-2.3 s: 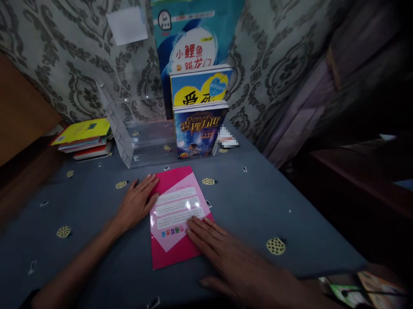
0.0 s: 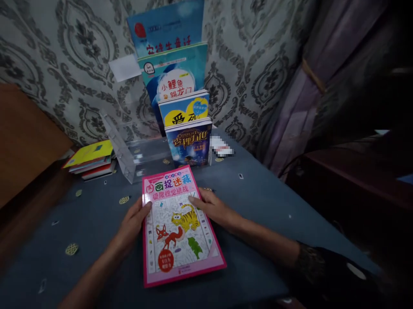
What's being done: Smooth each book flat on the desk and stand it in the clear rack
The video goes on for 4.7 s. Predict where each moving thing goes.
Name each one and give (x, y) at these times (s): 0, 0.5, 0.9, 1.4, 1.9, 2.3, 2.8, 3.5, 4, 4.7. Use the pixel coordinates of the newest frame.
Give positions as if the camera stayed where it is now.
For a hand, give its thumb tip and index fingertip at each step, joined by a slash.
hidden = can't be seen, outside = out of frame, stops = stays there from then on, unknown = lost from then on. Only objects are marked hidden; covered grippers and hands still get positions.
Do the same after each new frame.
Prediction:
left hand: (155, 200)/(155, 196) (152, 206)/(155, 197) (163, 200)/(167, 191) (185, 193)/(191, 184) (184, 192)/(192, 182) (184, 189)/(191, 180) (185, 198)/(196, 191) (201, 268)/(211, 254) (199, 269)/(210, 255) (200, 274)/(209, 260)
right hand: (186, 197)/(184, 198) (195, 203)/(189, 199) (195, 204)/(190, 203) (196, 204)/(190, 204) (195, 201)/(188, 201) (195, 198)/(186, 198) (200, 193)/(193, 177) (198, 195)/(189, 185) (198, 213)/(188, 204) (211, 260)/(198, 244)

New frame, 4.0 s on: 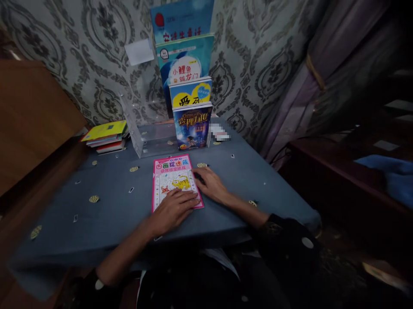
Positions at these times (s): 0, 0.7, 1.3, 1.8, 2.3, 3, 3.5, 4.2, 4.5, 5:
left hand: (193, 210)/(202, 203) (193, 212)/(201, 205) (194, 212)/(200, 205) (191, 211)/(200, 202) (174, 190)/(177, 175) (168, 175)/(166, 163) stops
right hand: (195, 179)/(188, 172) (202, 205)/(193, 196) (201, 206)/(193, 198) (202, 207)/(192, 199) (200, 197)/(192, 194) (182, 165)/(180, 158) (186, 163)/(184, 157) stops

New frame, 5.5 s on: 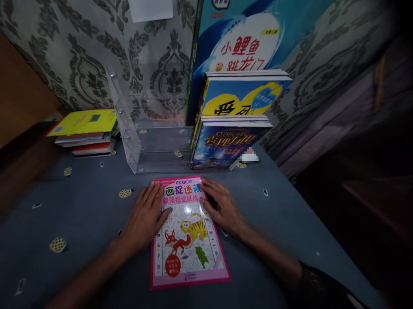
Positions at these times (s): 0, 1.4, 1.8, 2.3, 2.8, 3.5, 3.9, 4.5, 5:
left hand: (170, 209)/(165, 188) (170, 193)/(170, 178) (170, 191)/(170, 178) (192, 186)/(197, 176) (198, 183)/(203, 174) (197, 184)/(203, 177) (196, 185)/(202, 180) (205, 223)/(214, 217) (212, 274)/(227, 265)
right hand: (202, 198)/(195, 185) (200, 199)/(195, 185) (200, 198)/(193, 184) (200, 199)/(194, 184) (200, 198)/(194, 184) (207, 187)/(199, 172) (205, 180)/(194, 168) (200, 184)/(193, 171) (199, 185)/(193, 174)

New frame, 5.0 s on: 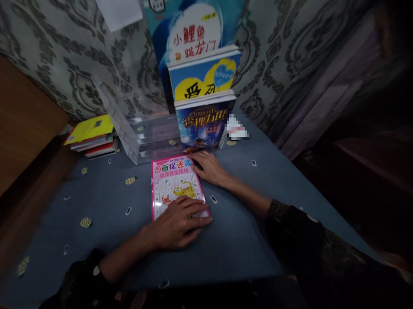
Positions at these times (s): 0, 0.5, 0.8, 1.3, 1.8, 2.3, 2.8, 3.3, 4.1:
left hand: (201, 227)/(213, 220) (200, 227)/(211, 221) (199, 226)/(211, 221) (200, 225)/(211, 221) (200, 225)/(211, 220) (201, 225)/(211, 221) (200, 230)/(208, 222) (201, 230)/(203, 224) (201, 223)/(202, 221)
right hand: (192, 165)/(186, 157) (191, 166)/(186, 158) (191, 167)/(186, 159) (191, 172)/(184, 164) (189, 176)/(183, 168) (192, 185)/(184, 176) (195, 189)/(185, 179) stops

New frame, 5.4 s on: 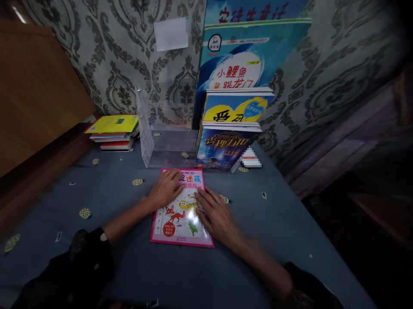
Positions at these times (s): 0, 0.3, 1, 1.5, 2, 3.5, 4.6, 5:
left hand: (184, 185)/(185, 176) (197, 186)/(200, 177) (199, 188)/(204, 181) (201, 244)/(207, 222) (174, 198)/(175, 187) (162, 192)/(164, 181) stops
right hand: (198, 209)/(193, 194) (198, 208)/(192, 194) (199, 208)/(195, 192) (205, 202)/(198, 192) (197, 210)/(193, 197) (192, 215)/(186, 200) (194, 212)/(193, 192) (199, 206)/(197, 187)

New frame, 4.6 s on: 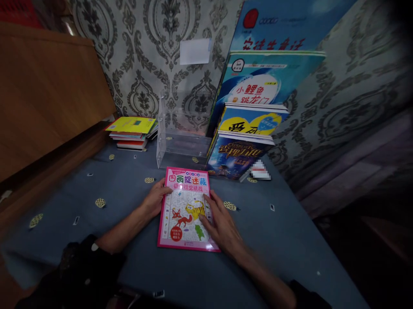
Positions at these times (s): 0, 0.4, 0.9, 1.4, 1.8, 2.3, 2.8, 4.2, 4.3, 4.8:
pink picture puzzle book: (188, 206) (188, 206) (188, 208) (187, 205) (194, 189) (186, 220) stops
left hand: (174, 192)/(176, 181) (175, 191)/(176, 181) (175, 191)/(176, 180) (173, 190)/(174, 179) (166, 194)/(175, 185) (166, 239)/(179, 226) (165, 240)/(179, 226) (197, 193)/(207, 190) (199, 195)/(212, 192) (198, 204)/(215, 207)
right hand: (203, 214)/(202, 195) (208, 209)/(207, 191) (214, 203)/(214, 186) (204, 197)/(203, 190) (220, 191)/(214, 183) (186, 208)/(174, 202) (185, 198)/(189, 182) (179, 282)/(177, 241) (179, 282)/(177, 241) (192, 254)/(186, 232)

